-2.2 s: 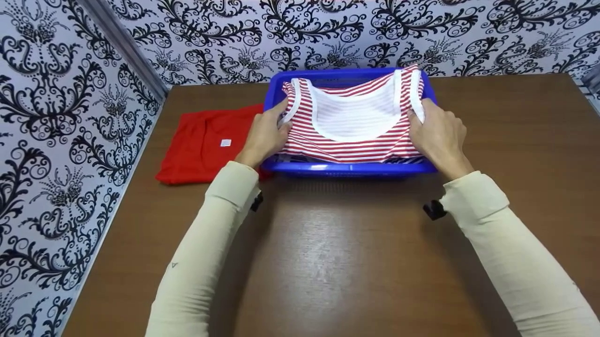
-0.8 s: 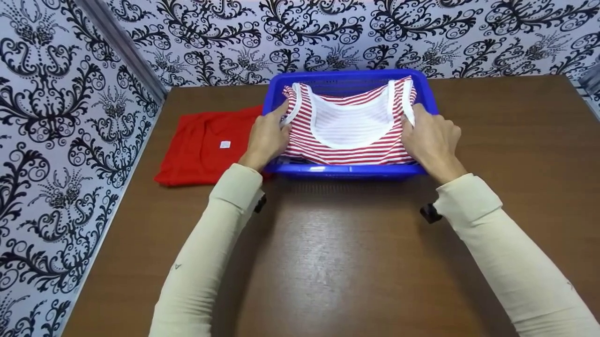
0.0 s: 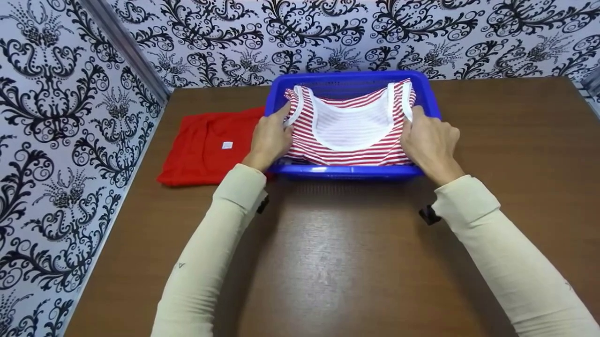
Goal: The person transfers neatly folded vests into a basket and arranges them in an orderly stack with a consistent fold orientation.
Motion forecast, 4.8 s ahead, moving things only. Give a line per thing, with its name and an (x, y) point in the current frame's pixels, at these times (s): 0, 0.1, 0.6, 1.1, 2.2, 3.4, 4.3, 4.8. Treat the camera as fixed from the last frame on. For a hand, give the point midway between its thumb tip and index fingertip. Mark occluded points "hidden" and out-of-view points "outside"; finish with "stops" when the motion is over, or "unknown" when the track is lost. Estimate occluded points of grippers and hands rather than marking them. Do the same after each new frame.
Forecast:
left hand: (293, 115) (293, 115) (292, 119) (293, 129) (295, 142) (284, 155) (218, 179) (199, 184)
right hand: (412, 120) (412, 121) (413, 120) (411, 122) (409, 133) (400, 142) (363, 179) (320, 204)

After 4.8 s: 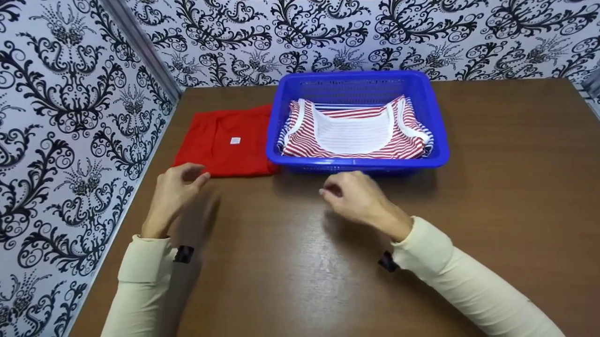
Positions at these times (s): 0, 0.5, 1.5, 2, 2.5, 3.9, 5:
solid red vest: (227, 142) (227, 142) (227, 142) (229, 141) (230, 141) (227, 174) (231, 188)
left hand: (208, 174) (198, 170) (189, 153) (189, 149) (196, 147) (196, 186) (200, 201)
right hand: (323, 194) (288, 198) (259, 178) (256, 173) (256, 168) (266, 187) (273, 192)

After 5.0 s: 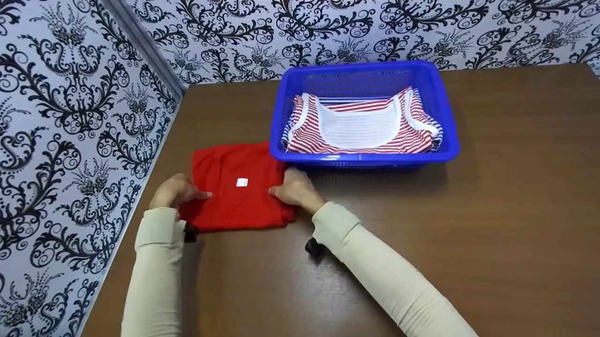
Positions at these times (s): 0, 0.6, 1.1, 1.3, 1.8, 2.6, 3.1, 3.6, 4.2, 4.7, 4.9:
solid red vest: (236, 185) (237, 187) (237, 187) (237, 187) (237, 187) (234, 187) (228, 189) (222, 187) (217, 178) (219, 164) (223, 160)
left hand: (206, 199) (206, 201) (205, 199) (206, 198) (207, 198) (204, 189) (200, 179) (195, 176) (189, 169) (188, 159) (191, 154)
right hand: (279, 189) (279, 195) (279, 189) (282, 185) (279, 185) (272, 177) (264, 174) (256, 169) (248, 160) (253, 146) (257, 140)

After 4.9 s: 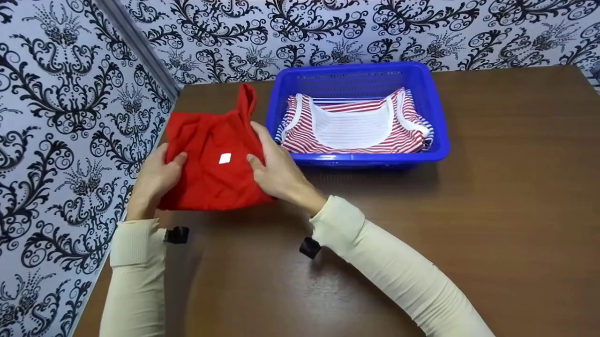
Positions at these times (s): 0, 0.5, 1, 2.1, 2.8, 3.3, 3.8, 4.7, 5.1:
solid red vest: (216, 160) (230, 147) (251, 133) (287, 111) (307, 103) (323, 101) (334, 102) (343, 107) (346, 108)
left hand: (184, 154) (195, 139) (209, 127) (247, 107) (268, 95) (283, 95) (294, 98) (301, 101) (304, 102)
right hand: (250, 140) (271, 124) (294, 111) (342, 89) (363, 82) (378, 79) (390, 83) (395, 91) (397, 94)

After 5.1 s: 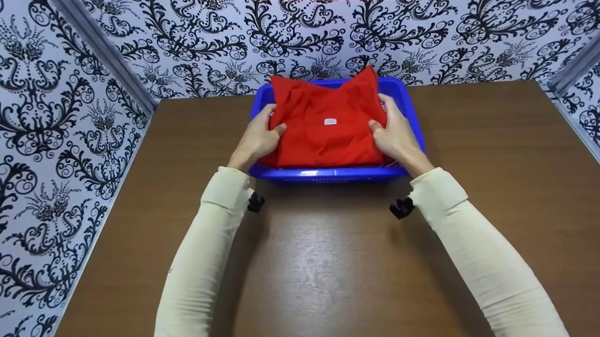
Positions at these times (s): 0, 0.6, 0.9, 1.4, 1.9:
solid red vest: (327, 124) (330, 128) (330, 133) (330, 138) (329, 141)
left hand: (286, 118) (288, 122) (287, 123) (287, 134) (287, 136)
right hand: (376, 109) (378, 115) (380, 118) (382, 122) (378, 135)

